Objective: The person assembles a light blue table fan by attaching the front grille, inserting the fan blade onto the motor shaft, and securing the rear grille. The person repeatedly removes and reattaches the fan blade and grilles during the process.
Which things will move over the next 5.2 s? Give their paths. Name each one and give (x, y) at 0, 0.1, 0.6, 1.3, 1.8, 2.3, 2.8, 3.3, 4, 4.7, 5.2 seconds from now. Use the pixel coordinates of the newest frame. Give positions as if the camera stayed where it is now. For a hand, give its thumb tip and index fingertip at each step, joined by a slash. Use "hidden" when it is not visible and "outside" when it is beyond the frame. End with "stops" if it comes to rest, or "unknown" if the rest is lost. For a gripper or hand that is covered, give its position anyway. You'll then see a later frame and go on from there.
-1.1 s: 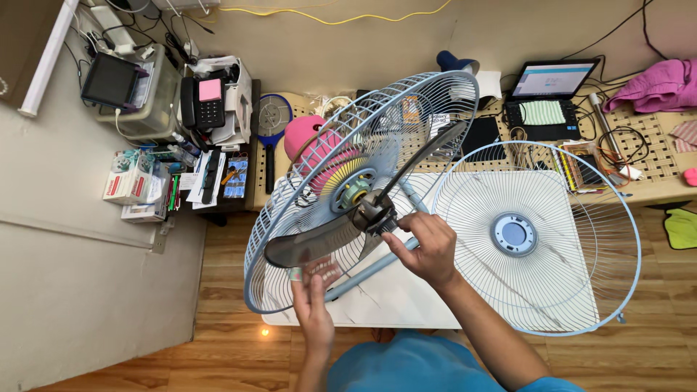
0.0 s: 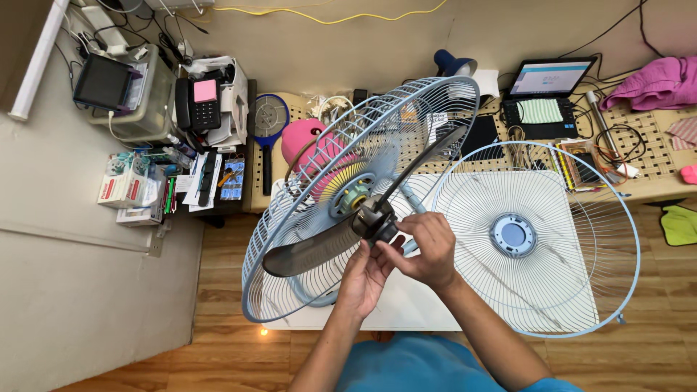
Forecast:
black round blade cap nut: (386, 230) (386, 230) (385, 230) (386, 230) (386, 229) (386, 230) (385, 231) (387, 231) (389, 237) (490, 251) (487, 261)
left hand: (362, 242)/(384, 240) (363, 242)/(383, 240) (365, 242)/(382, 235) (364, 242)/(381, 237) (364, 241)/(381, 235) (363, 240)/(381, 236) (365, 241)/(384, 236) (364, 242)/(379, 234) (368, 243)/(375, 231) (414, 271)/(415, 256) (411, 277)/(406, 259)
right hand: (381, 242)/(401, 226) (381, 241)/(402, 226) (382, 242)/(402, 227) (382, 243)/(403, 229) (385, 240)/(403, 229) (383, 243)/(401, 227) (385, 240)/(401, 234) (384, 241)/(403, 230) (385, 248)/(401, 230) (484, 259)/(497, 250) (480, 266)/(491, 256)

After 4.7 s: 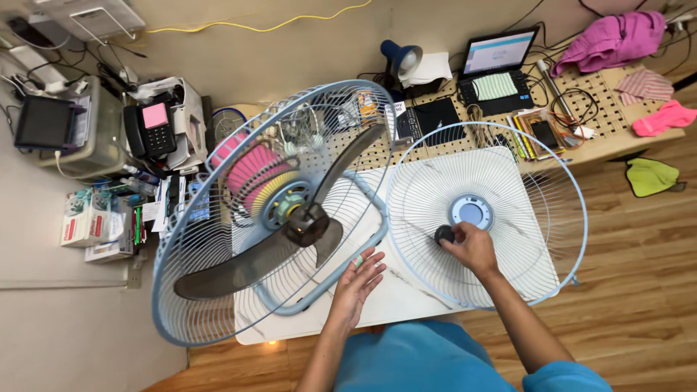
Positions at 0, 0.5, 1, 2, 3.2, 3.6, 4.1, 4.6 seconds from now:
black round blade cap nut: (444, 234) (444, 244) (442, 244) (436, 245) hidden hidden (480, 244) (475, 242)
dark translucent three-wing fan blade: (307, 224) (307, 224) (307, 224) (314, 223) (511, 223) (512, 215) (494, 215) (491, 217)
left hand: (370, 266)/(372, 251) (367, 272)/(364, 255) (315, 271)/(282, 261) (316, 245)/(297, 231) (490, 251)/(511, 235) (501, 243)/(521, 225) (482, 264)/(495, 246) (469, 271)/(470, 270)
right hand: (443, 243)/(454, 231) (442, 249)/(452, 238) (348, 234)/(344, 202) (326, 231)/(323, 204) (533, 223)/(505, 215) (515, 238)/(506, 222) (499, 230)/(495, 222) (497, 231)/(493, 224)

